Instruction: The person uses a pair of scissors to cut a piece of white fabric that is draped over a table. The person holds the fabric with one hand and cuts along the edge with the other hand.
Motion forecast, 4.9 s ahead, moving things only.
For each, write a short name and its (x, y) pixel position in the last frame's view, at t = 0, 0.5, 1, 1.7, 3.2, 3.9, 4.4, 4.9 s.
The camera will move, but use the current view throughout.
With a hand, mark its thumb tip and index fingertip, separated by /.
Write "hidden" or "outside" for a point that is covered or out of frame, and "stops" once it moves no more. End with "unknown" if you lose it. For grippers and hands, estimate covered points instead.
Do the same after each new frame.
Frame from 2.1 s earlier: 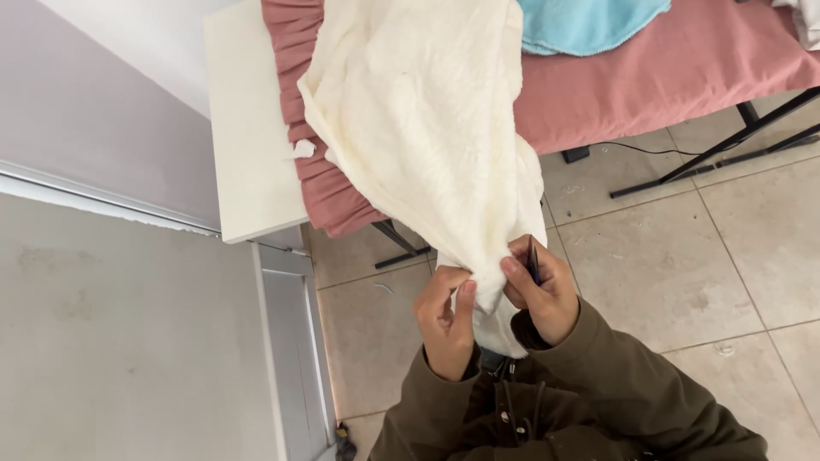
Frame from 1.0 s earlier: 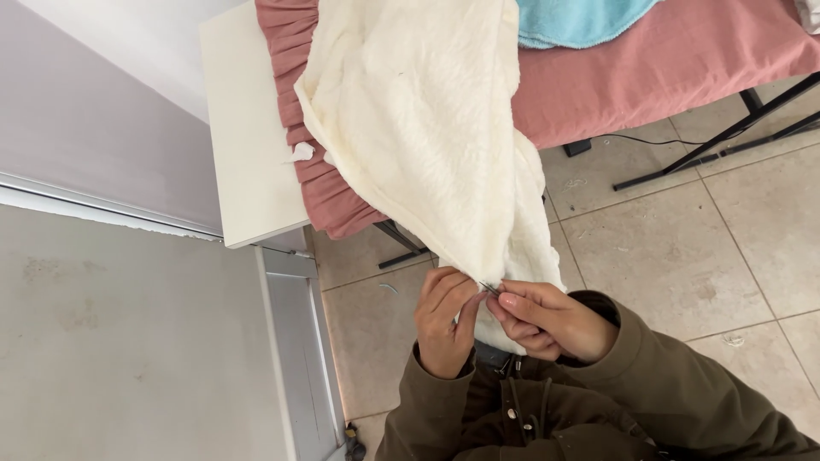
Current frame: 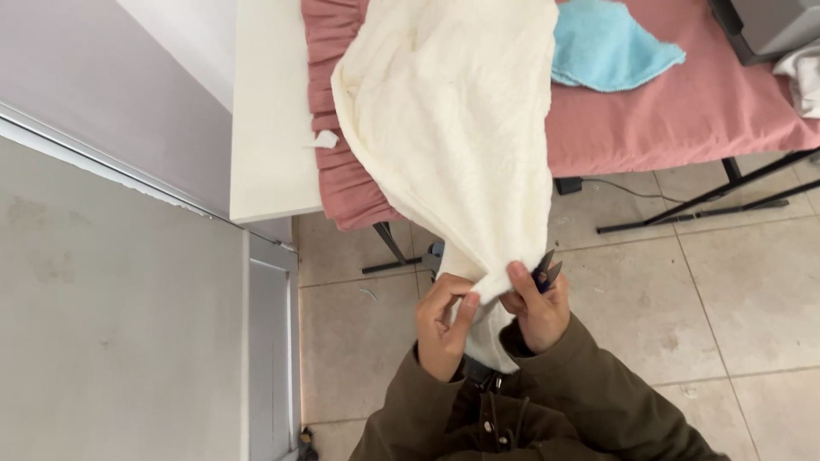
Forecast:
small dark thread scissors: (546, 273) (542, 273) (507, 310) (493, 299) (520, 288) (530, 315) (522, 315) (522, 316)
left hand: (470, 293)/(474, 296) (472, 284)/(474, 288) (484, 291)/(481, 286) (485, 297)/(482, 294) (496, 291)/(482, 287) (500, 298)/(489, 293) (494, 302)/(491, 291) (492, 300)/(485, 290)
right hand: (517, 268)/(513, 277) (514, 271)/(512, 279) (499, 323)/(503, 328) (506, 301)/(495, 328) (497, 284)/(490, 268) (528, 320)/(525, 307) (508, 321)/(510, 313) (510, 320)/(511, 323)

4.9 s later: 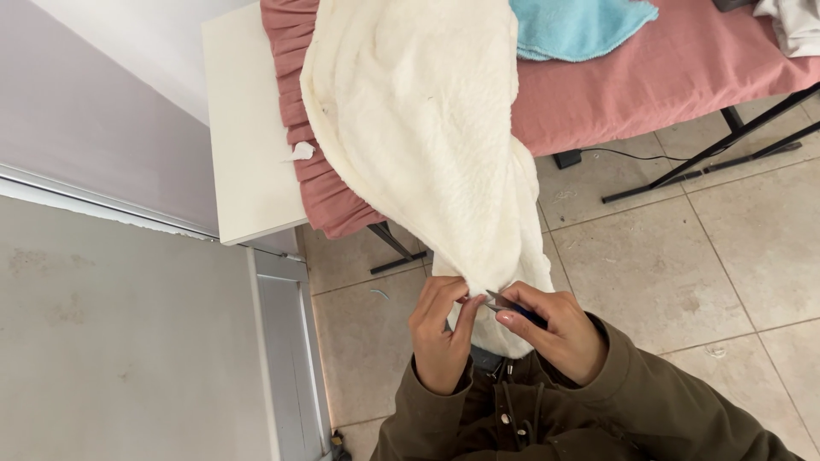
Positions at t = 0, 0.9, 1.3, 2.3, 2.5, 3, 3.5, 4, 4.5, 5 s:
white fleece fabric: (432, 134) (431, 134) (433, 135) (443, 141) (442, 141) (447, 139) (431, 216) (452, 155) (454, 149) (448, 160)
small dark thread scissors: (512, 307) (507, 302) (504, 304) (515, 279) (534, 281) (545, 295) (570, 348) (543, 302) (556, 292) (524, 344)
left hand: (480, 295)/(471, 286) (484, 300)/(478, 293) (480, 300)/(476, 289) (486, 308)/(487, 306) (476, 306)/(477, 303) (419, 220)/(428, 192) (287, 94)/(306, 82) (501, 320)/(485, 307) (497, 312)/(492, 312) (494, 324)/(491, 310)
right hand: (500, 313)/(503, 315) (506, 306)/(510, 323) (499, 313)/(507, 327) (485, 287)/(498, 297) (504, 276)/(515, 284) (519, 299)/(512, 301) (548, 351)/(538, 356) (520, 303)/(506, 297) (531, 295)/(525, 284) (513, 351)/(510, 334)

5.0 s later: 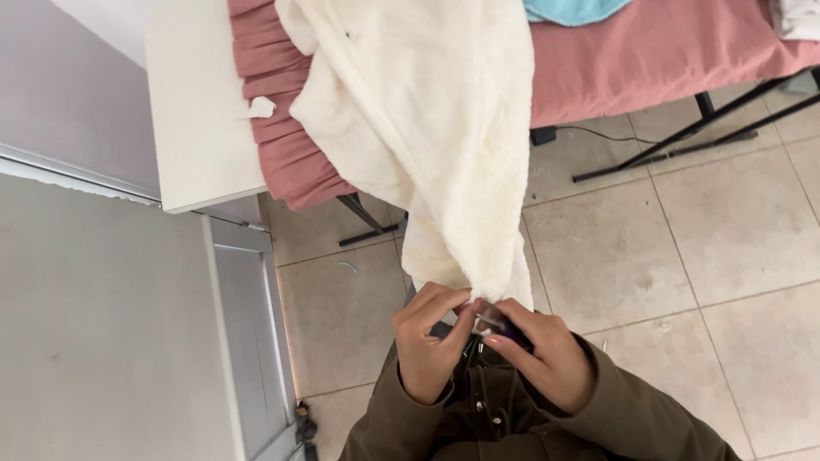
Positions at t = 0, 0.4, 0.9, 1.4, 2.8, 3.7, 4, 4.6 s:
white fleece fabric: (433, 122) (438, 131) (443, 129) (444, 126) (455, 117) stops
small dark thread scissors: (501, 327) (504, 329) (510, 324) (505, 312) (525, 298) (535, 275) (525, 325) (514, 311)
left hand: (472, 305)/(470, 290) (476, 305)/(472, 292) (479, 306)/(477, 296) (485, 310)/(486, 300) (495, 315)/(497, 310) (501, 298)/(493, 294) (502, 297)/(494, 288) (500, 298)/(504, 288)
right hand: (490, 334)/(487, 315) (490, 335)/(483, 321) (497, 335)/(491, 330) (508, 324)/(505, 346) (503, 298)/(492, 280) (521, 273)/(511, 259) (513, 334)/(516, 326) (511, 323)/(501, 328)

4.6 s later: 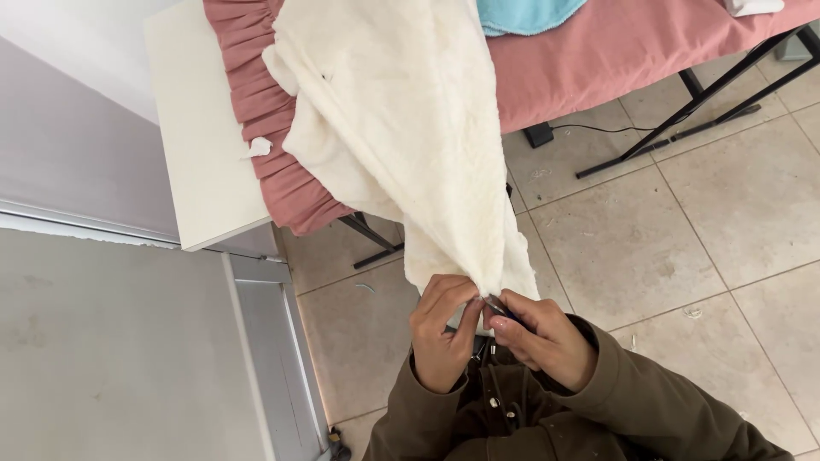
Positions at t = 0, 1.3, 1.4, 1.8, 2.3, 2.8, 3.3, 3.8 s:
small dark thread scissors: (500, 309) (504, 313) (504, 313) (503, 313) (544, 297) (530, 281) (525, 274) (505, 306)
right hand: (497, 320)/(490, 327) (499, 322)/(500, 338) (500, 321)/(500, 337) (500, 322)/(483, 324) (512, 308)/(517, 294) (507, 275)/(508, 273) (505, 270)/(511, 275) (497, 315)/(499, 303)

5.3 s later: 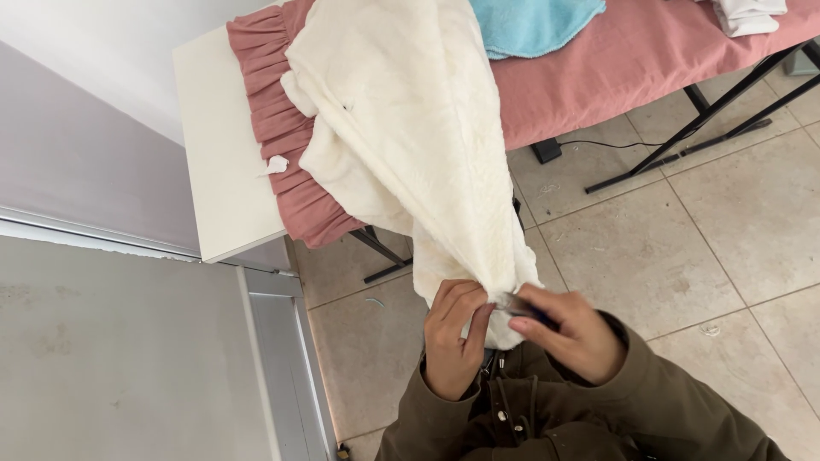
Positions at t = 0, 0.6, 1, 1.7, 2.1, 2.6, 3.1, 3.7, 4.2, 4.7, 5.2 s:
small dark thread scissors: (523, 309) (548, 270) (545, 274) (517, 308) (509, 301) (561, 294) (535, 265) (534, 267) (508, 299) (498, 287) (514, 268)
left hand: (490, 302)/(487, 296) (483, 300)/(493, 297) (483, 285)/(485, 291) (492, 289)/(489, 288) (496, 292)/(495, 293) (496, 297)/(493, 298) (479, 292)/(484, 290) (479, 283)/(479, 288) (484, 283)/(485, 275) (487, 288)/(488, 285) (486, 295)/(486, 291)
right hand: (516, 321)/(519, 322) (521, 270)/(518, 271) (515, 276)/(512, 279) (507, 320)/(514, 322) (510, 311)/(514, 328) (516, 314)/(530, 290) (513, 272)/(520, 274) (509, 271)/(513, 269) (499, 311)/(506, 309) (505, 297)/(508, 319) (488, 287)/(497, 273)

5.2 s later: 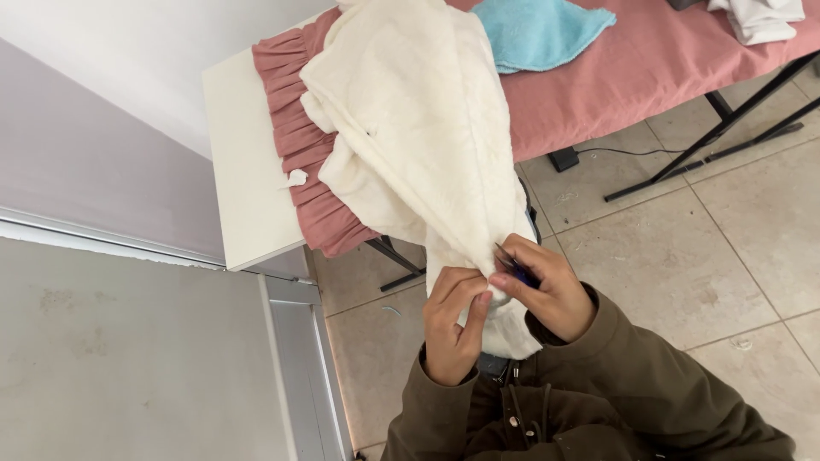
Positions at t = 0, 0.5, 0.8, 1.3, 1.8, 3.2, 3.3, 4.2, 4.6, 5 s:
small dark thread scissors: (516, 266) (521, 267) (519, 270) (518, 309) (512, 303) (523, 285) (517, 285) (542, 287) (527, 320) (520, 314)
left hand: (489, 293)/(488, 288) (476, 291)/(481, 288) (487, 289)/(483, 294) (490, 289)/(486, 280) (494, 298)/(491, 287) (492, 307)/(491, 305) (485, 306)/(487, 305) (494, 300)/(490, 297) (495, 298)/(492, 292) (496, 303)/(499, 295)
right hand: (491, 285)/(500, 271) (504, 275)/(506, 280) (502, 280)/(499, 283) (506, 322)/(511, 311) (511, 312)/(517, 329) (496, 299)/(503, 280) (493, 295)/(499, 288) (528, 296)/(527, 292) (514, 329)/(521, 329) (518, 322)/(522, 335)

